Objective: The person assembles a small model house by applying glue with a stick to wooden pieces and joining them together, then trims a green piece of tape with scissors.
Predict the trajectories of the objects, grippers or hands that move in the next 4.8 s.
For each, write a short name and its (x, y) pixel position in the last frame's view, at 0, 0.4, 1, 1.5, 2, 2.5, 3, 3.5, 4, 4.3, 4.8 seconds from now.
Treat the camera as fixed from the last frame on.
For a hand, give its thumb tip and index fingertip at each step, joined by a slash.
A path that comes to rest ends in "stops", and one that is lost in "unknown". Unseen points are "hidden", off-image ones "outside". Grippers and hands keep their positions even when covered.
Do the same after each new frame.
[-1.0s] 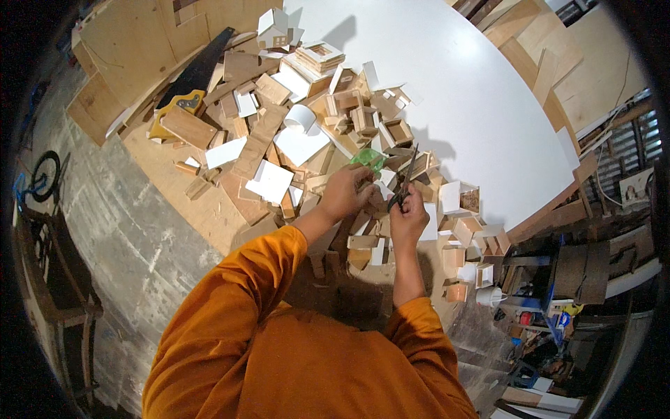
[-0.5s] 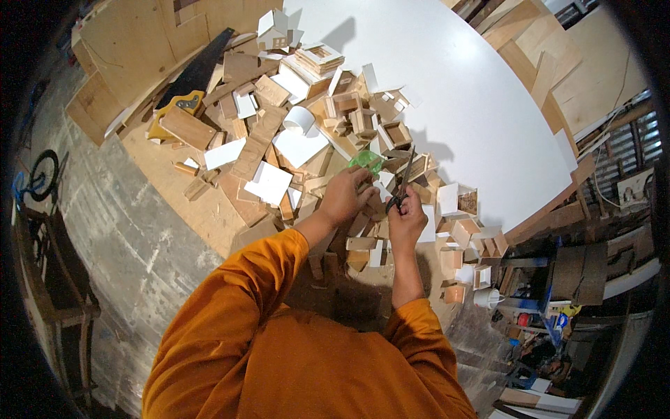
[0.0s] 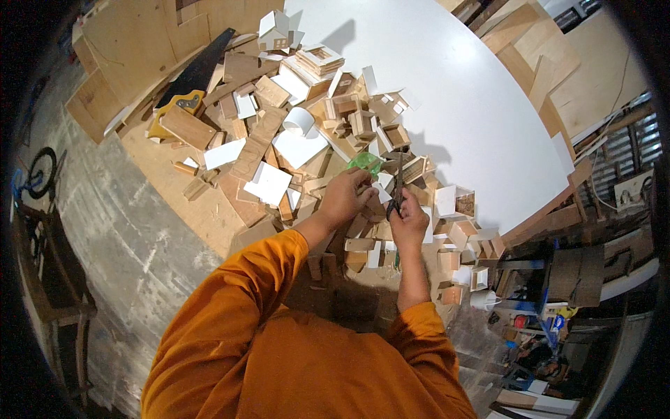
black-handled scissors: (398, 190) (417, 183) (402, 184) (402, 181) (403, 232) (393, 253) (399, 228) (391, 236) stops
right hand: (391, 207)/(402, 189) (408, 201)/(416, 182) (395, 202)/(404, 184) (396, 200)/(408, 177) (397, 249)/(406, 233) (391, 268)/(401, 255) (405, 232)/(408, 230) (382, 200)/(392, 170) stops

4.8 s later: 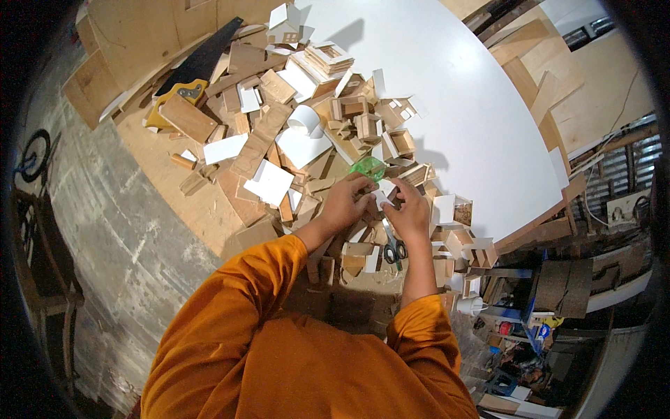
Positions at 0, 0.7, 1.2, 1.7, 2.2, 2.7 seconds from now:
thin wooden stick: hidden hidden hidden (366, 192) (362, 195) (368, 215)
left hand: (371, 196)/(371, 187) (371, 196)/(366, 187) (373, 200)/(373, 187) (365, 199)/(367, 187) (360, 199)/(363, 185) (361, 211)/(359, 199)
right hand: (383, 206)/(394, 181) (384, 205)/(393, 181) (383, 206)/(393, 182) (382, 202)/(393, 180) (384, 205)/(398, 185) (379, 217)/(385, 215)

